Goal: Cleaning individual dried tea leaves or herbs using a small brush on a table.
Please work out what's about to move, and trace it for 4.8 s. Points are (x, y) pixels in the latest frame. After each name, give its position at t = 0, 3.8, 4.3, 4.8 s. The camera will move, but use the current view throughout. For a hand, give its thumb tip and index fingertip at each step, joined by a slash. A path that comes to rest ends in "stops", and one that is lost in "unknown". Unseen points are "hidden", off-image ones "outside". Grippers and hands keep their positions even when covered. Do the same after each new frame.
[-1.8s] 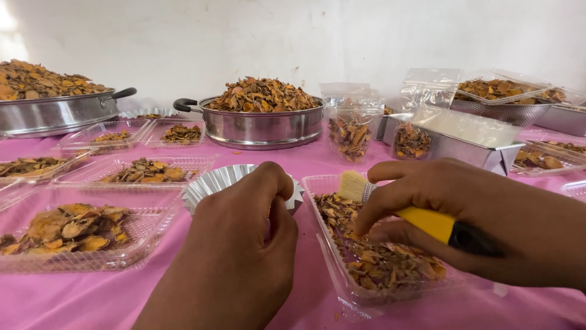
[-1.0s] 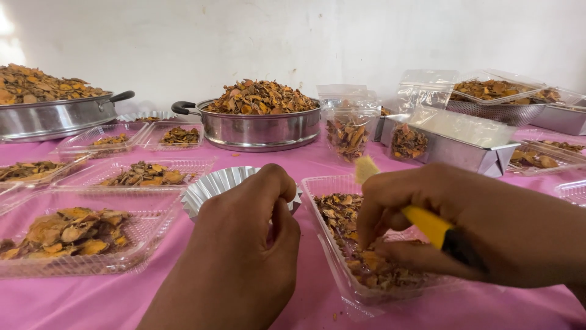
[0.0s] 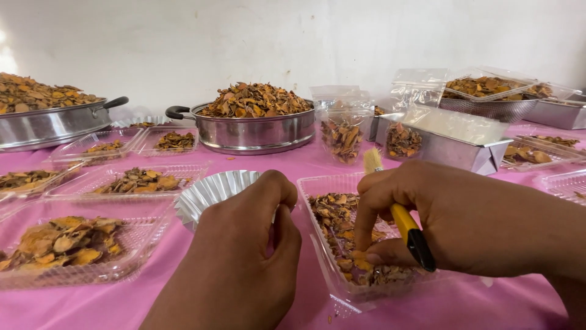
yellow-handled brush: (401, 215) hidden hidden (510, 171)
small dried orange-brown herb slice: (363, 260) (349, 199) (334, 195) hidden
left hand: (288, 225)/(292, 224) (346, 198)/(327, 235) (336, 201)/(312, 238) (294, 196)/(294, 219)

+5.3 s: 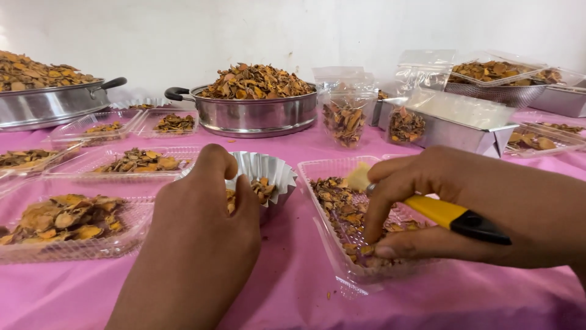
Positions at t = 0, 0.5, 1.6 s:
yellow-handled brush: (428, 207) (376, 191) (373, 189)
left hand: (247, 185)/(236, 196) (257, 193)/(249, 203) (315, 201)/(306, 218)
right hand: (372, 242)/(372, 252) (381, 215)/(320, 187) (354, 210)/(342, 209)

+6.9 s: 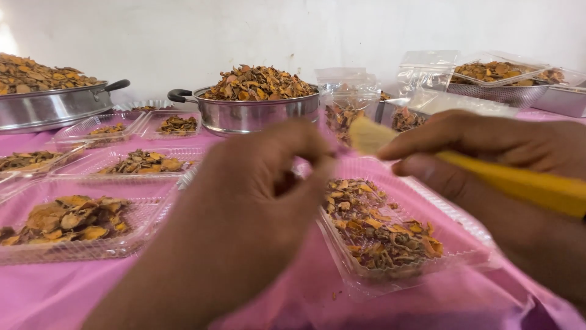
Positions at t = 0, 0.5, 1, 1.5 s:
yellow-handled brush: hidden (503, 216) (452, 206) (496, 125)
left hand: (331, 178)/(329, 199) (268, 186)/(256, 189) (275, 198)/(270, 207) (312, 226)/(305, 248)

